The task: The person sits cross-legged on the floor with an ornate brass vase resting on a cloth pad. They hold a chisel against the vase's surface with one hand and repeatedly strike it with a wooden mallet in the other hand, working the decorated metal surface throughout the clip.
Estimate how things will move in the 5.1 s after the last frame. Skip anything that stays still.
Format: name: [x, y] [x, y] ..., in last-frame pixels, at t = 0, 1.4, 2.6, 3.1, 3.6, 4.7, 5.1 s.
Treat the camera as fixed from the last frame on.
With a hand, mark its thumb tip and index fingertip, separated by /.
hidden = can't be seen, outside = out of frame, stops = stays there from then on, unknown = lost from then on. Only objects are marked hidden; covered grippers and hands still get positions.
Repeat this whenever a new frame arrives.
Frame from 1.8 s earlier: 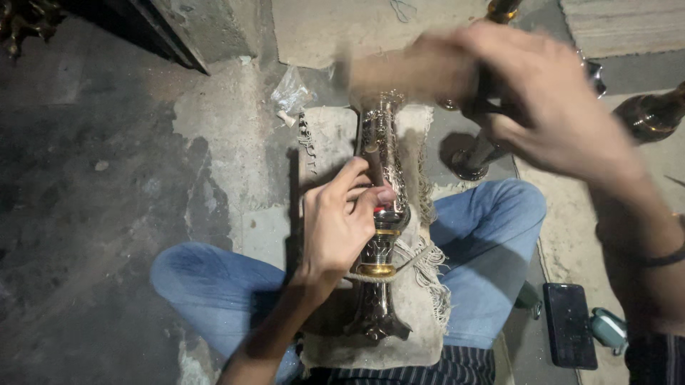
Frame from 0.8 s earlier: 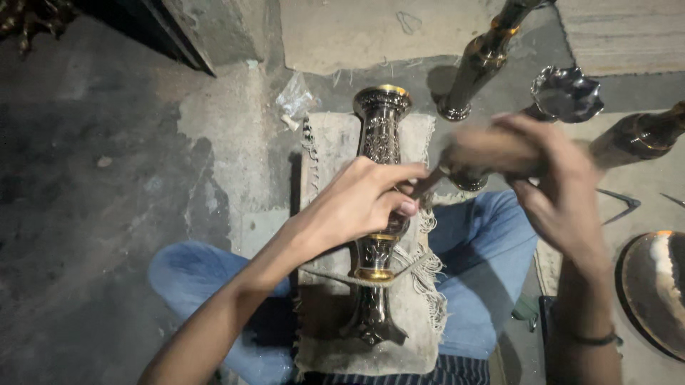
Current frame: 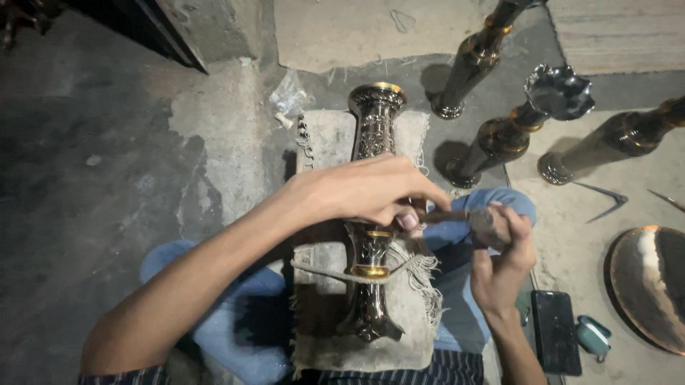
wooden mallet block: [492, 228] [563, 177] [558, 174] [544, 121] [459, 145] [460, 116] [432, 151]
metal chisel: [437, 217] [425, 193] [406, 180] [408, 187] [398, 188] [374, 189] [369, 192]
left hand: [400, 216]/[444, 207] [394, 199]/[428, 178] [390, 191]/[410, 179] [392, 197]/[407, 182] [383, 197]/[393, 177] [372, 202]/[379, 195] [377, 199]/[383, 190]
right hand: [485, 242]/[502, 207] [508, 209]/[543, 157] [522, 211]/[556, 157] [513, 178]/[507, 122] [495, 152]/[477, 118] [491, 133]/[474, 68] [488, 143]/[453, 107]

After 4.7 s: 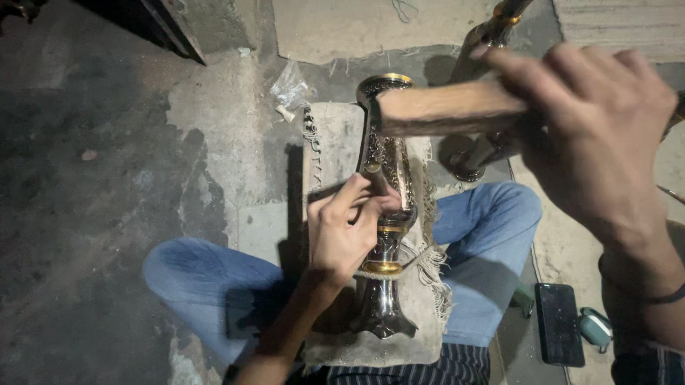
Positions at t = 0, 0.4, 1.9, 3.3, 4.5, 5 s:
wooden mallet block: [471, 109] [440, 145] [503, 235] [513, 200] [407, 136] [460, 96]
metal chisel: [380, 184] [375, 187] [438, 227] [432, 201] [363, 185] [364, 186]
left hand: [379, 197]/[386, 189] [384, 194]/[390, 185] [406, 222]/[455, 220] [412, 215]/[441, 193] [372, 193]/[375, 193] [384, 195]/[384, 192]
right hand: [502, 127]/[488, 59] [497, 136]/[463, 100] [498, 221]/[529, 219] [509, 198]/[531, 162] [466, 140]/[420, 90] [491, 156]/[503, 80]

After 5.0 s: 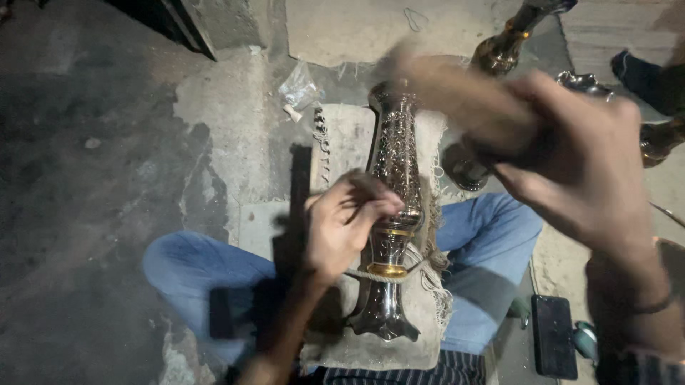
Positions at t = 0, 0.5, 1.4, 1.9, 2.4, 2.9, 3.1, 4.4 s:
wooden mallet block: [471, 105] [542, 158] [513, 227] [465, 240] [391, 343] [423, 318] [430, 303] [435, 302]
metal chisel: [369, 189] [422, 191] [430, 216] [417, 214] [290, 225] [320, 235] [306, 242] [325, 245]
left hand: [389, 199]/[389, 196] [410, 202]/[424, 184] [388, 219]/[438, 210] [375, 217]/[420, 208] [312, 228]/[300, 216] [336, 245]/[333, 232] [325, 248]/[315, 234] [341, 248]/[328, 237]
right hand: [499, 165]/[515, 91] [516, 187]/[543, 151] [506, 231]/[521, 213] [467, 266]/[485, 227] [417, 352]/[405, 304] [416, 335]/[416, 300] [408, 326]/[419, 295] [407, 327]/[418, 298]

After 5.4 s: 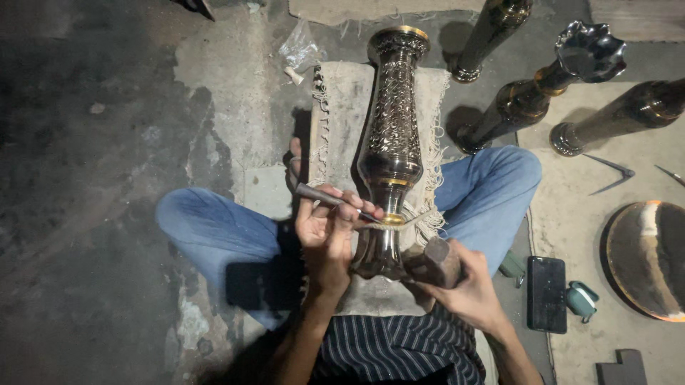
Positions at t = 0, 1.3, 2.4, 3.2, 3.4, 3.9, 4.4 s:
wooden mallet block: [439, 263] [515, 204] [434, 176] [462, 186] [474, 195] [511, 167] [494, 173]
metal chisel: [335, 202] [401, 212] [387, 215] [397, 217] [402, 221] stops
left hand: [350, 207]/[338, 195] [398, 232]/[408, 220] [391, 234]/[386, 205] [390, 235]/[400, 226] [392, 239]/[402, 234] [401, 236]/[406, 218] [400, 239]/[413, 225]
right hand: [422, 285]/[433, 257] [478, 206]/[495, 191] [493, 195]/[425, 145] [470, 213]/[452, 152] [476, 234]/[463, 171] [486, 201]/[505, 134] [460, 224]/[462, 166]

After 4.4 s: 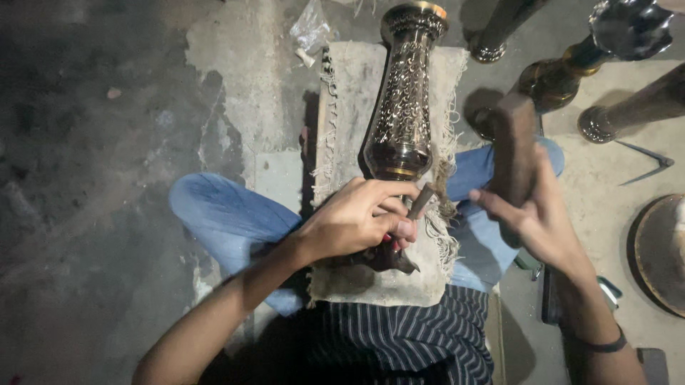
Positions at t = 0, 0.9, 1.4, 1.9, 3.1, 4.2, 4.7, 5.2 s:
wooden mallet block: [514, 160] [426, 95] [467, 151] [512, 128] [456, 196] [522, 207] [511, 210] [520, 187]
metal chisel: [416, 209] [388, 198] [424, 197] [423, 200] [422, 209] [342, 161] [417, 207] [418, 212]
left hand: [410, 228]/[424, 213] [401, 217]/[393, 196] [418, 226]/[424, 185] [417, 220]/[431, 202] [409, 231]/[425, 208] [357, 179]/[348, 154] [413, 230]/[423, 192] [410, 236]/[421, 211]
right hand: [474, 213]/[480, 152] [474, 151]/[438, 97] [492, 189]/[465, 123] [506, 170]/[511, 99] [453, 233]/[452, 178] [484, 230]/[501, 199] [477, 216]/[493, 202] [480, 210]/[496, 193]

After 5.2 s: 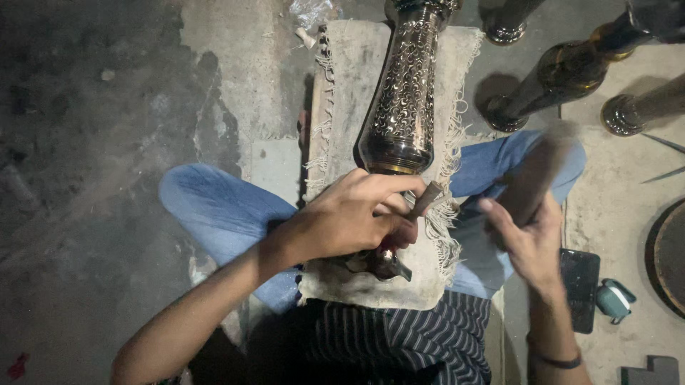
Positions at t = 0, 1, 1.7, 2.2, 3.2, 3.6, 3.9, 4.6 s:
wooden mallet block: [532, 182] [432, 156] [503, 145] [511, 185] [459, 210] [483, 180] [474, 139] [471, 150]
metal chisel: [420, 207] [386, 204] [412, 204] [418, 208] [428, 216] [401, 204] [399, 203] [407, 203]
left hand: [410, 233]/[423, 206] [406, 220]/[391, 195] [407, 227]/[411, 199] [406, 235]/[419, 197] [419, 236]/[439, 199] [407, 226]/[407, 190] [397, 219]/[402, 194] [408, 230]/[412, 191]
right hand: [488, 206]/[506, 188] [470, 183]/[439, 109] [480, 192]/[498, 126] [480, 216]/[512, 169] [456, 238]/[464, 196] [454, 217]/[478, 174] [460, 184]/[470, 125] [470, 197]/[472, 135]

